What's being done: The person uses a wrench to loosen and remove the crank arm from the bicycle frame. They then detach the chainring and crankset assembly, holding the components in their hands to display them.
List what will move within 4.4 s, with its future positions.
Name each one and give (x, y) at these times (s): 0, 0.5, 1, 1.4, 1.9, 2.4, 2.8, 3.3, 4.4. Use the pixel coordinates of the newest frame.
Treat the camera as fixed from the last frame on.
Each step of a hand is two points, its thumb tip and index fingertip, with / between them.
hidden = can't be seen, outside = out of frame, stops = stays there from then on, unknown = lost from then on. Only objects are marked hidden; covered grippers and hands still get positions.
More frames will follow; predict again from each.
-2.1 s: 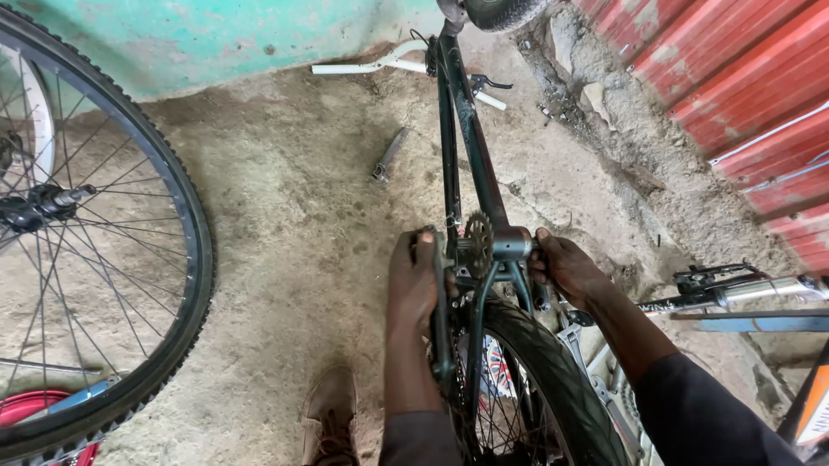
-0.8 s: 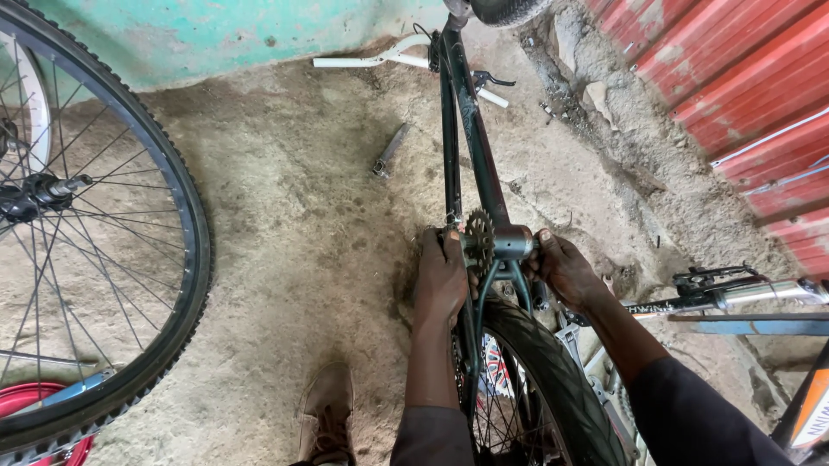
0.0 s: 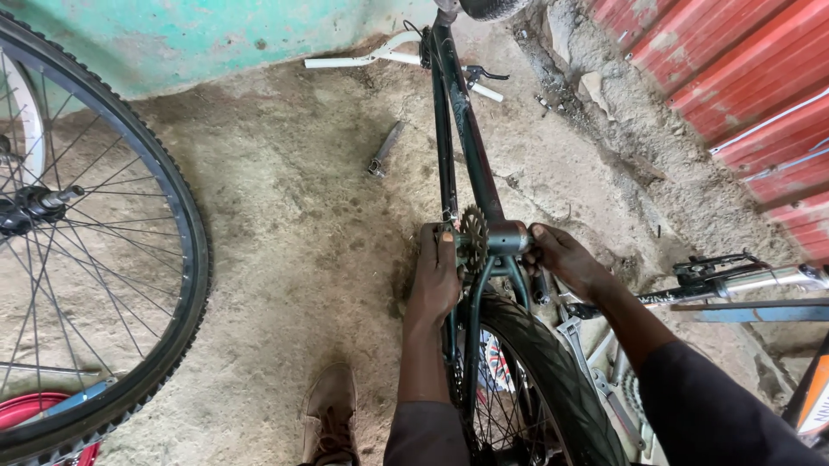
large adjustable wrench: (593, 374) (593, 374) (593, 374) (593, 374) (593, 374) (593, 374) (590, 387) (715, 400) outside
dark green bicycle: (505, 237) (503, 238) (504, 237) (459, 232) (477, 242) (491, 238) (495, 235) (486, 239) (503, 245)
black crank arm with chainring: (447, 259) (458, 258) (467, 259) (420, 271) (446, 281) (472, 248) (475, 248) (457, 269) (469, 278)
left hand: (439, 236)/(425, 228) (449, 224)/(437, 221) (456, 223)/(455, 223) (423, 212)/(413, 213) (448, 222)/(428, 240) (478, 220)/(462, 234) (481, 220)/(457, 246) (445, 216)/(446, 239) (473, 227)/(456, 250)
right hand: (536, 224)/(526, 249) (531, 223)/(518, 252) (533, 223)/(520, 255) (575, 266)/(575, 271) (570, 259)/(561, 255) (566, 355)/(582, 351) (578, 386)/(590, 362) (671, 389)/(668, 386) outside

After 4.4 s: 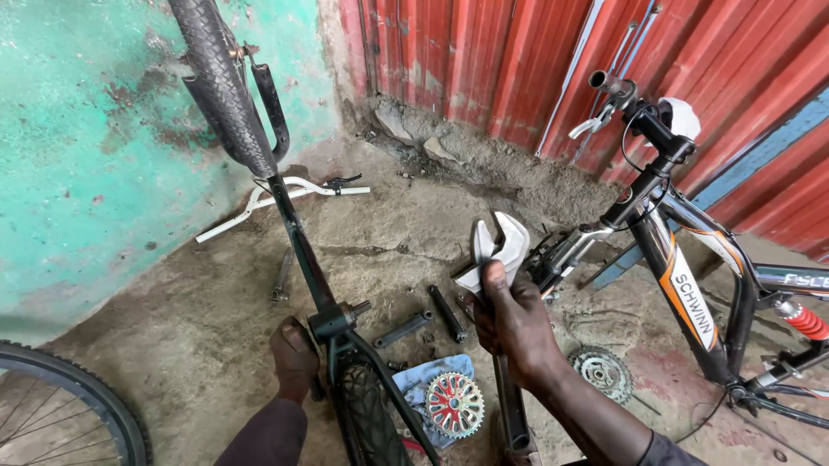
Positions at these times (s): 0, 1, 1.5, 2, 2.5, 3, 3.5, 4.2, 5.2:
large adjustable wrench: (501, 330) (484, 340) (478, 342) (487, 380) (448, 400) (440, 389) (472, 375) (506, 395) (426, 378)
left hand: (289, 323)/(298, 342) (285, 322)/(304, 337) (286, 317)/(306, 332) (285, 318)/(306, 333) (295, 345)/(296, 339) (308, 367)/(313, 366) (317, 374)/(335, 385) (327, 398)/(326, 402) (325, 404)/(328, 402)
right hand: (495, 267)/(504, 306) (464, 246)/(453, 288) (455, 250)/(441, 283) (437, 297)/(438, 309) (415, 374)/(405, 352) (398, 379)/(395, 367) (489, 301)/(440, 319) (484, 317)/(457, 350) (386, 337)/(387, 340)

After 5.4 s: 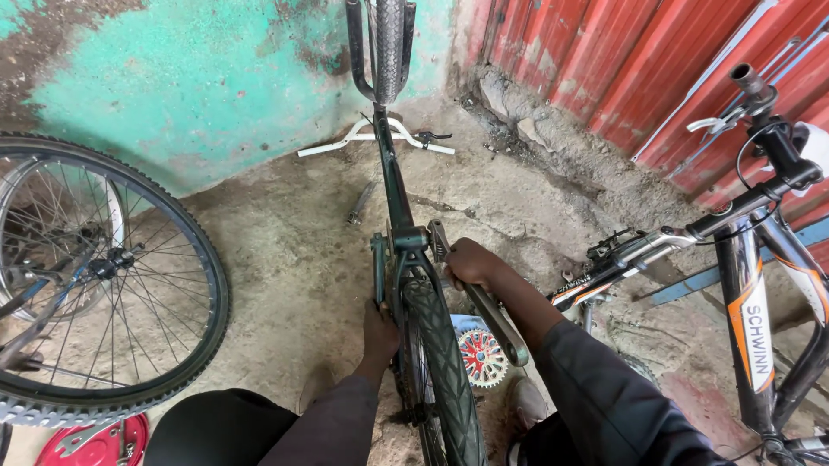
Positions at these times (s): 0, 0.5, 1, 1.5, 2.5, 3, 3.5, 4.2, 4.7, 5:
large adjustable wrench: (477, 293) (467, 306) (465, 309) (462, 313) (461, 310) (460, 295) (463, 282) (470, 298) stops
black crank arm with chainring: (378, 268) (379, 269) (378, 268) (378, 270) (379, 269) (379, 269) (379, 264) (383, 264) (376, 230) (374, 211)
left hand: (378, 304)/(381, 306) (378, 301)/(378, 301) (399, 292)/(370, 299) (396, 285)/(380, 303) (366, 292)/(385, 316) (367, 298)/(378, 318) (373, 258)/(373, 258) (375, 262)/(372, 265) (358, 216)/(357, 227) (343, 199)/(372, 205)
right hand: (448, 257)/(446, 270) (445, 265)/(448, 261) (469, 319)/(461, 317) (461, 323)/(458, 348) (462, 327)/(459, 339) (464, 317)/(460, 337) (460, 314)/(465, 331) (456, 315)/(468, 327) (450, 316)/(460, 328) (451, 314)/(458, 330)

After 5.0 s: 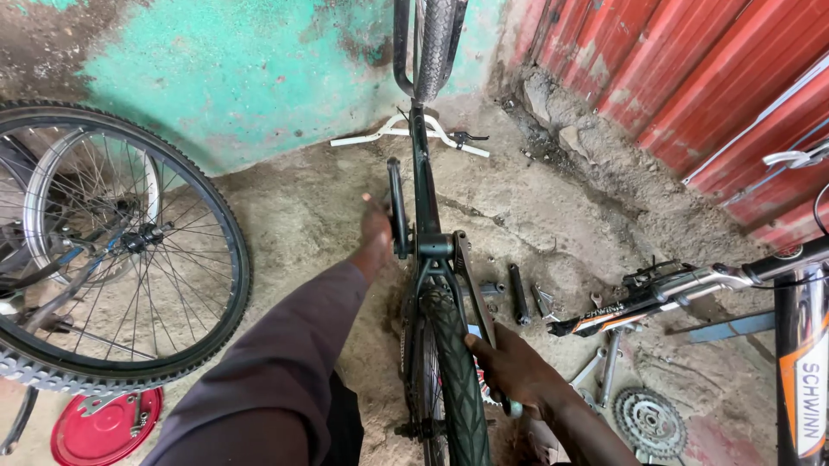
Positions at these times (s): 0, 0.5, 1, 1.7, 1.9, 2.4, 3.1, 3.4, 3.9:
black crank arm with chainring: (398, 211) (404, 279) (398, 236) (398, 224) (397, 281) (399, 239) (401, 271) (402, 258) (403, 241)
left hand: (367, 196)/(396, 204) (367, 205)/(389, 231) (382, 200)/(380, 216) (347, 198)/(367, 223) (358, 203)/(369, 238) (374, 194)/(379, 209) (369, 201)/(386, 237) (373, 199)/(398, 238) (392, 206)/(386, 224)

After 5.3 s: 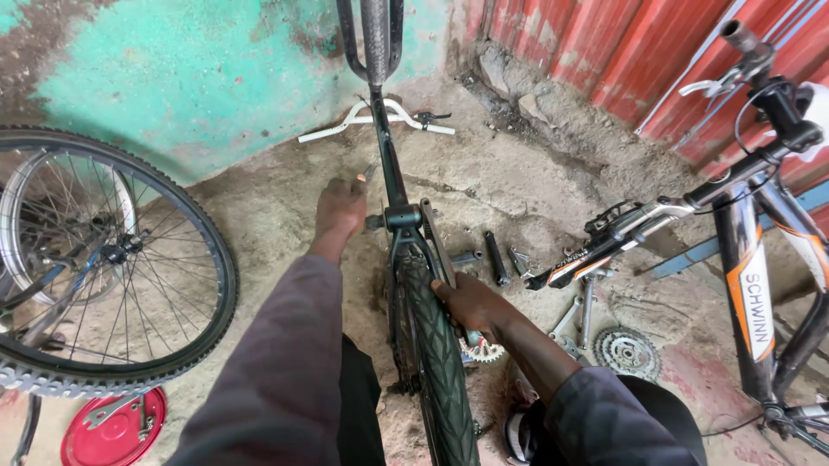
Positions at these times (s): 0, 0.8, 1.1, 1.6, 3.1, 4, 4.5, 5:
large adjustable wrench: (447, 269) (453, 267) (479, 264) (512, 267) (512, 218) stops
black crank arm with chainring: (370, 221) (376, 235) (375, 249) (375, 253) stops
left hand: (356, 175)/(351, 193) (371, 200)/(373, 215) (373, 212)/(373, 215) (378, 219)/(382, 218) (375, 205)/(383, 209) stops
right hand: (434, 276)/(443, 294) (453, 274)/(449, 287) (481, 267)/(469, 279) (502, 265)/(514, 265) (429, 214)/(425, 208) stops

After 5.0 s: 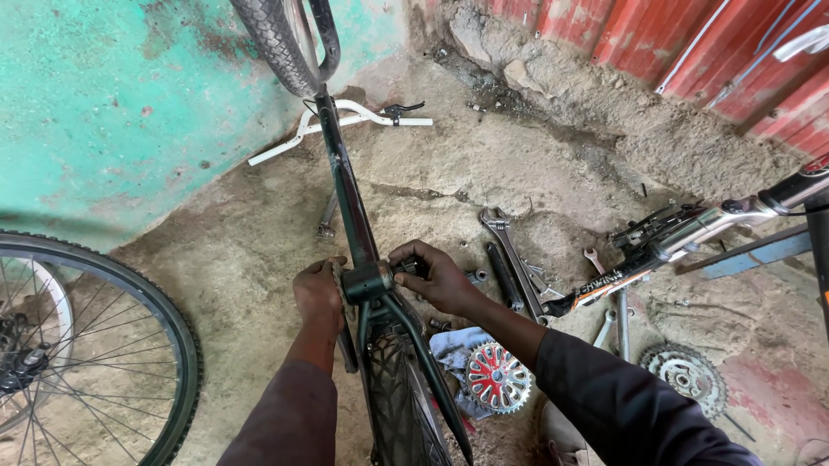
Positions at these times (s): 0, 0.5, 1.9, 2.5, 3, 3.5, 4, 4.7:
black crank arm with chainring: (343, 324) (345, 323) (344, 322) (345, 322) (344, 323) (338, 317) (340, 324) (323, 298)
left hand: (329, 258)/(339, 258) (332, 257)/(339, 259) (330, 255)/(342, 256) (330, 255)/(338, 256) (331, 254)/(343, 256) (319, 248)/(327, 272) (330, 266)/(330, 274) (220, 252)/(293, 256)
right hand: (399, 272)/(391, 258) (398, 277)/(392, 260) (394, 268)/(391, 262) (419, 254)/(414, 254) (396, 269)/(389, 259) (395, 275)/(388, 260) (395, 273)/(393, 266) (392, 256)/(400, 284)

